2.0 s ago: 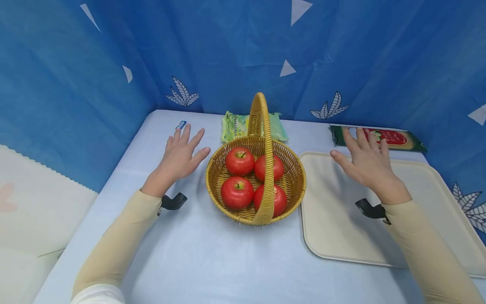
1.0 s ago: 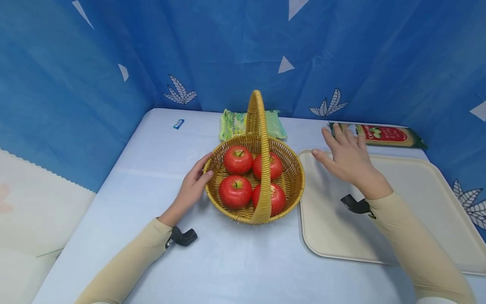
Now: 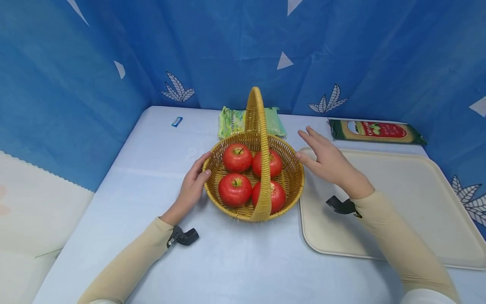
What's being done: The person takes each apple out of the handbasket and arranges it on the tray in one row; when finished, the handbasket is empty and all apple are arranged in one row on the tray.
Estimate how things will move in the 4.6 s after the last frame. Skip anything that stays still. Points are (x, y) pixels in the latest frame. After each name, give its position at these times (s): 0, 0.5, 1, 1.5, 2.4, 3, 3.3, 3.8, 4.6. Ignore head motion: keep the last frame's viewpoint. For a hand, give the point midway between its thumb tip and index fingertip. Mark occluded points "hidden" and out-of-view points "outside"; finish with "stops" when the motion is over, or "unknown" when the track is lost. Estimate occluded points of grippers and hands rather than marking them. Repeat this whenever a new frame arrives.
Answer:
red apple: (269, 197) (269, 197) (269, 197) (269, 197) (268, 197) (268, 197) (269, 196) (276, 187) (317, 163)
right hand: (298, 143) (277, 155) (264, 188) (263, 190) (260, 193) (260, 195) (261, 193) (271, 179) (317, 155)

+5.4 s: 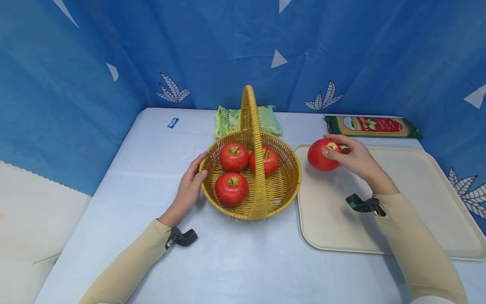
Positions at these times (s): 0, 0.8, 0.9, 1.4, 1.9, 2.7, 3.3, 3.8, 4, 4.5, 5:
red apple: (325, 155) (325, 162) (325, 164) (329, 169) stops
right hand: (325, 143) (325, 151) (325, 153) (330, 158) (332, 160) (333, 164) (335, 164) (338, 158) (343, 154) (336, 132) (284, 135)

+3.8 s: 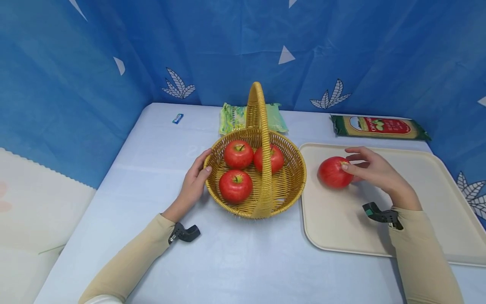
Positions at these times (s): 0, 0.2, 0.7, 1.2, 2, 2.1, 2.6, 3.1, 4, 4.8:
right hand: (344, 158) (349, 154) (343, 132) (290, 134) (266, 152) (266, 153) (263, 161) (262, 161) (261, 163) (268, 156)

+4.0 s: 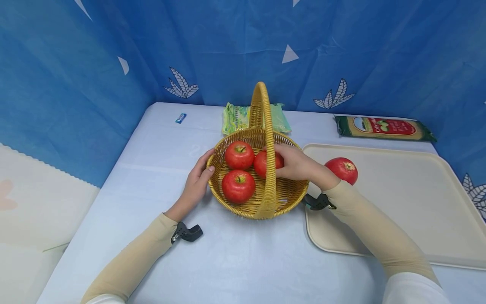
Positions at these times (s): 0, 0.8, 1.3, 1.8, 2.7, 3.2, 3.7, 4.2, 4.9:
red apple: (269, 164) (273, 161) (291, 151) (324, 148) (387, 160) (394, 173) (391, 176) (379, 177) (369, 179)
right hand: (264, 163) (271, 157) (288, 146) (324, 142) (390, 150) (396, 163) (392, 168) (379, 171) (370, 174)

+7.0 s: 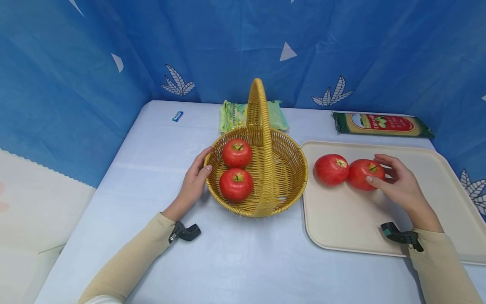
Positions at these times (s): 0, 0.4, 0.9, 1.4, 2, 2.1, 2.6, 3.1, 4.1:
red apple: (236, 185) (236, 185) (236, 185) (236, 185) (236, 185) (236, 185) (236, 186) (238, 189) (241, 194)
right hand: (374, 165) (384, 156) (344, 144) (286, 159) (241, 174) (237, 176) (233, 180) (233, 184) (234, 193)

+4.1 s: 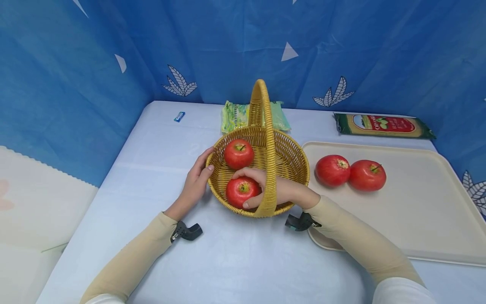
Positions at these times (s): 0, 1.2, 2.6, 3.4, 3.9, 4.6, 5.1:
red apple: (243, 193) (244, 192) (328, 155) (408, 159) (415, 172) (408, 176) (406, 178)
right hand: (236, 193) (236, 189) (330, 148) (418, 148) (425, 161) (417, 167) (414, 169)

